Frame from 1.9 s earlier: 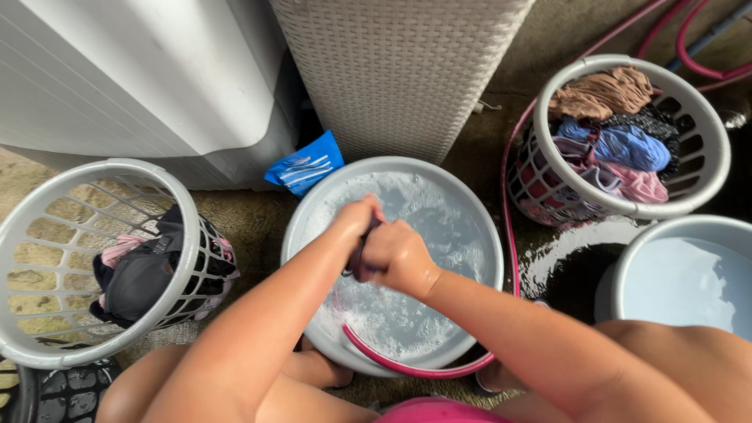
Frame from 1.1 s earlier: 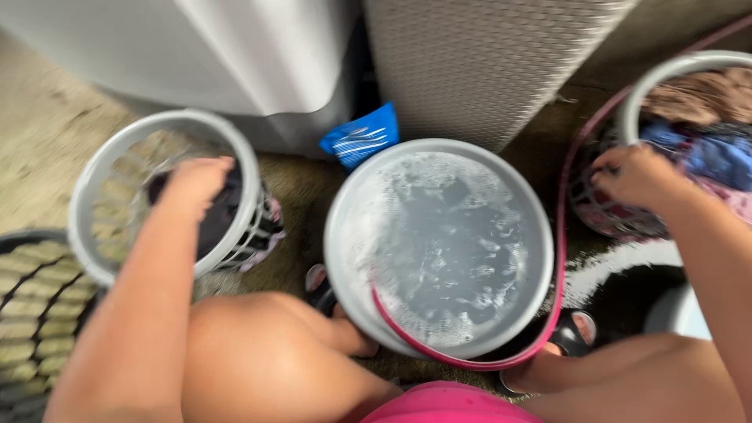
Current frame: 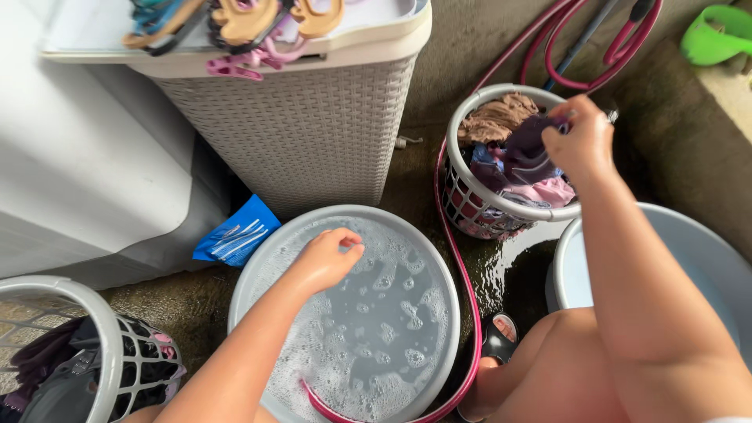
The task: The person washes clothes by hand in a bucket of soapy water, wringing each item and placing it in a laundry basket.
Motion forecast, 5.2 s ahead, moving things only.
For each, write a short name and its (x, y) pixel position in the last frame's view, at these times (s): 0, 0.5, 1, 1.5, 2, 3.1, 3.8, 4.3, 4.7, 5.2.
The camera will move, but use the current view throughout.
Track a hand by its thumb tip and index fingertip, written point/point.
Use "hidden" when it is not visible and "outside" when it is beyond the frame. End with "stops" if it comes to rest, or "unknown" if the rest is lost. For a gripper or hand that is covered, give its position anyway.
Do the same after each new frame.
mauve bra: (531, 148) (396, 234) (360, 260) (365, 300) (350, 289) (361, 284) (364, 259) (355, 243) (362, 260) (365, 258)
left hand: (362, 249)/(358, 243) (389, 242)/(370, 227) (343, 246)/(352, 244) (344, 306)/(325, 297) (350, 272)/(358, 275) (360, 283)/(370, 279) (342, 237)/(354, 233) (334, 229)/(339, 221) (358, 257)/(359, 255) (349, 243)/(356, 235)
right hand: (550, 133)/(556, 118) (430, 202)/(429, 185) (388, 261)/(378, 232) (383, 297)/(394, 273) (326, 303)/(346, 306) (325, 298)/(343, 301) (408, 259)/(414, 235) (381, 225)/(371, 219) (388, 241)/(366, 230) (379, 228)/(371, 228)

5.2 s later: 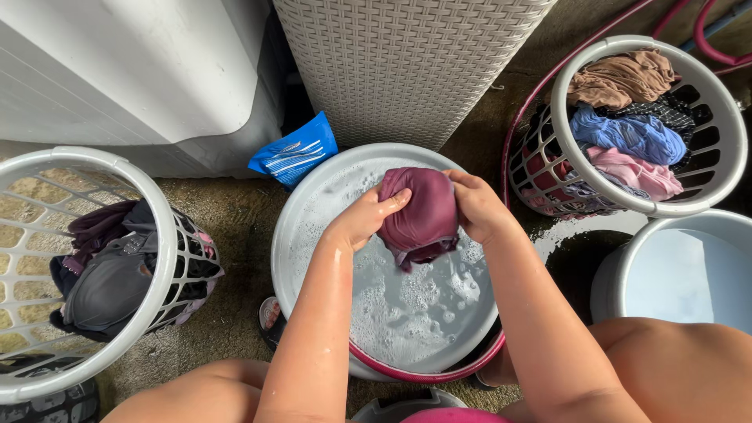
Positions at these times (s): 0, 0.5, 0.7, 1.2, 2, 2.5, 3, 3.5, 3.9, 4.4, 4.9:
mauve bra: (418, 211) (404, 209) (404, 211) (418, 207) (375, 238) (410, 241) (417, 239) (441, 233) (423, 217) (403, 253) (380, 270)
left hand: (410, 191)/(413, 184) (391, 191)/(405, 189) (394, 194)/(407, 192) (408, 204)/(391, 196) (370, 205)/(380, 220) (385, 233)/(371, 229) (419, 281)/(405, 227) (428, 240)/(423, 196) (417, 219)/(399, 187) (414, 184)/(424, 196) (395, 194)/(403, 212)
right hand: (442, 183)/(432, 180) (437, 178)/(439, 176) (435, 182)/(434, 178) (433, 192)/(430, 181) (371, 243)/(373, 237) (448, 220)/(451, 229) (426, 217)/(421, 223) (466, 202)/(426, 216) (482, 183)/(434, 188) (399, 261)/(405, 264) (385, 313)/(390, 296)

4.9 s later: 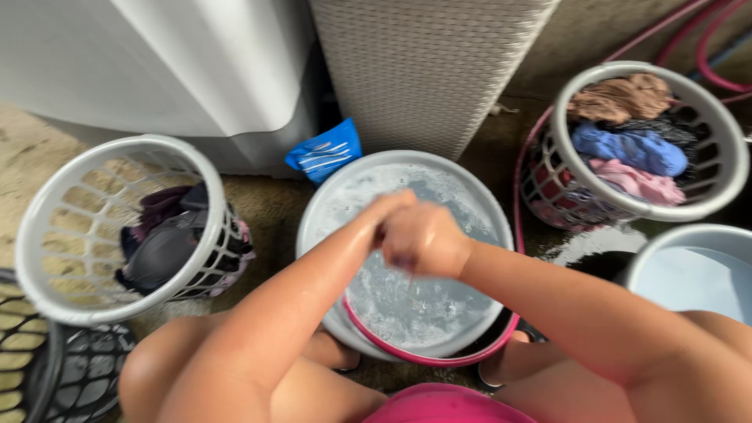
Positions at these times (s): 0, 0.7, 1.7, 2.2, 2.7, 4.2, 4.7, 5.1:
mauve bra: (394, 241) (160, 216) stops
light pink garment: (638, 182) (638, 182) (613, 175) (575, 115) (446, 224) (425, 220) (418, 237) (429, 206)
blue garment: (631, 148) (631, 148) (631, 148) (561, 73) (378, 210) hidden (417, 218) (417, 218)
gray-lavender garment: hidden hidden (593, 187) (589, 170) (426, 256) (436, 271) stops
left hand: (409, 179)/(416, 197) (284, 175)/(261, 163) (391, 205)/(394, 202) (464, 180)/(450, 157) (394, 213)/(396, 213) (388, 202)/(386, 188) (391, 252)/(388, 237) (402, 202)/(407, 195)
right hand: (395, 269)/(399, 254) (467, 218)/(472, 198) (608, 175)/(646, 171) (622, 115)/(611, 102) (467, 208)/(468, 208) (473, 211)/(467, 192) (432, 255)/(436, 231) (454, 209)/(444, 192)

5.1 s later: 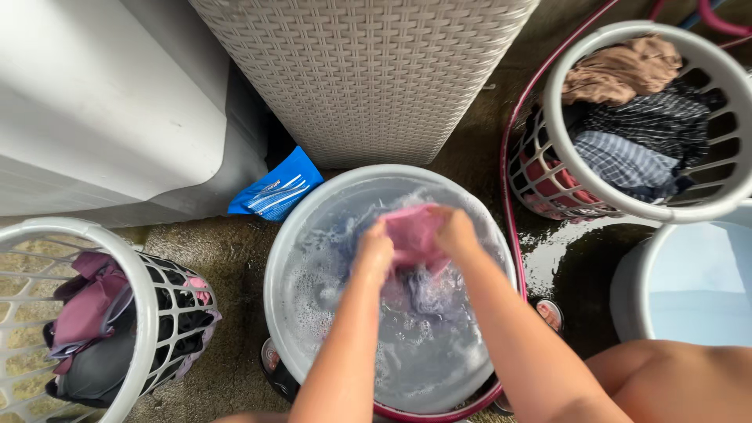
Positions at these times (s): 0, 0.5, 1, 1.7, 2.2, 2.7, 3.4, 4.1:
light pink garment: (414, 235) (430, 184) (403, 236) (389, 245) (379, 244) (397, 237) (448, 212) (374, 204)
left hand: (381, 234)/(386, 223) (292, 206)/(318, 187) (411, 229)/(409, 228) (365, 207)/(389, 217) (385, 225)/(399, 228) (407, 264)/(367, 221) (414, 245)/(401, 228) (301, 223)/(333, 203)
right hand: (443, 234)/(428, 213) (595, 186)/(562, 158) (443, 216)/(431, 210) (419, 229)/(419, 245) (384, 238)/(388, 245) (407, 254)/(407, 235) (510, 173)/(497, 167) (390, 225)/(405, 194)

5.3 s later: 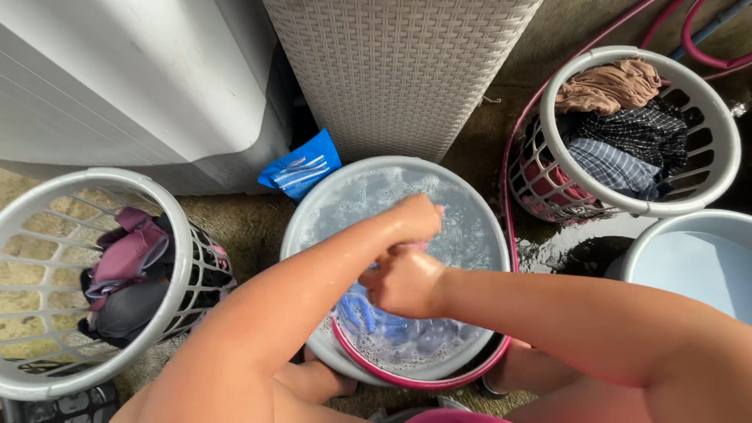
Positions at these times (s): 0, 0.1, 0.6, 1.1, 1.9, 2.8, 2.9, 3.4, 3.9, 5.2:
light pink garment: (408, 248) (405, 254) (146, 199) (99, 283) stops
blue garment: (367, 313) (367, 313) (367, 313) (386, 254) (409, 202) (591, 252) (563, 260) (569, 238) (420, 236) (418, 198)
left hand: (440, 213)/(425, 238) (432, 226)/(423, 238) (255, 177)/(231, 129) (365, 247)/(360, 229) (381, 217)/(404, 217) (418, 207)/(410, 178) (463, 226)/(442, 191) (443, 252)/(433, 233) (405, 245)/(392, 217) (384, 223)/(381, 226)
right hand: (391, 297)/(390, 289) (386, 297)/(387, 289) (387, 258)/(385, 231) (427, 211)/(431, 196) (393, 204)/(400, 215) (527, 180)/(509, 162) (510, 186)/(490, 160) (626, 192)/(613, 138) (440, 259)/(446, 224) (421, 231)/(427, 221)

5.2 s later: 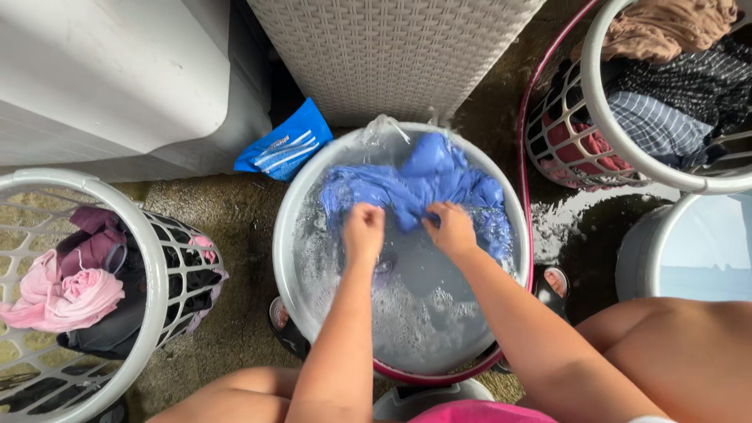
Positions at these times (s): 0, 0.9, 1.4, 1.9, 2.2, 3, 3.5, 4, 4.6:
blue garment: (421, 194) (435, 209) (412, 215) (414, 236) (441, 240) (396, 237) (403, 243) (423, 251) (426, 254)
left hand: (379, 209)/(376, 211) (368, 217)/(365, 205) (372, 241)/(372, 213) (341, 224)/(339, 200) (276, 209)/(250, 168) (382, 276)/(369, 236) (382, 286)/(371, 245) (347, 240)/(271, 181) (323, 246)/(332, 223)
right hand: (422, 217)/(429, 205) (489, 194)/(488, 166) (434, 247)/(451, 209) (493, 215)/(485, 213) (691, 187)/(636, 155) (447, 267)/(451, 218) (460, 246)/(456, 215) (569, 226)/(528, 167) (540, 220)/(521, 185)

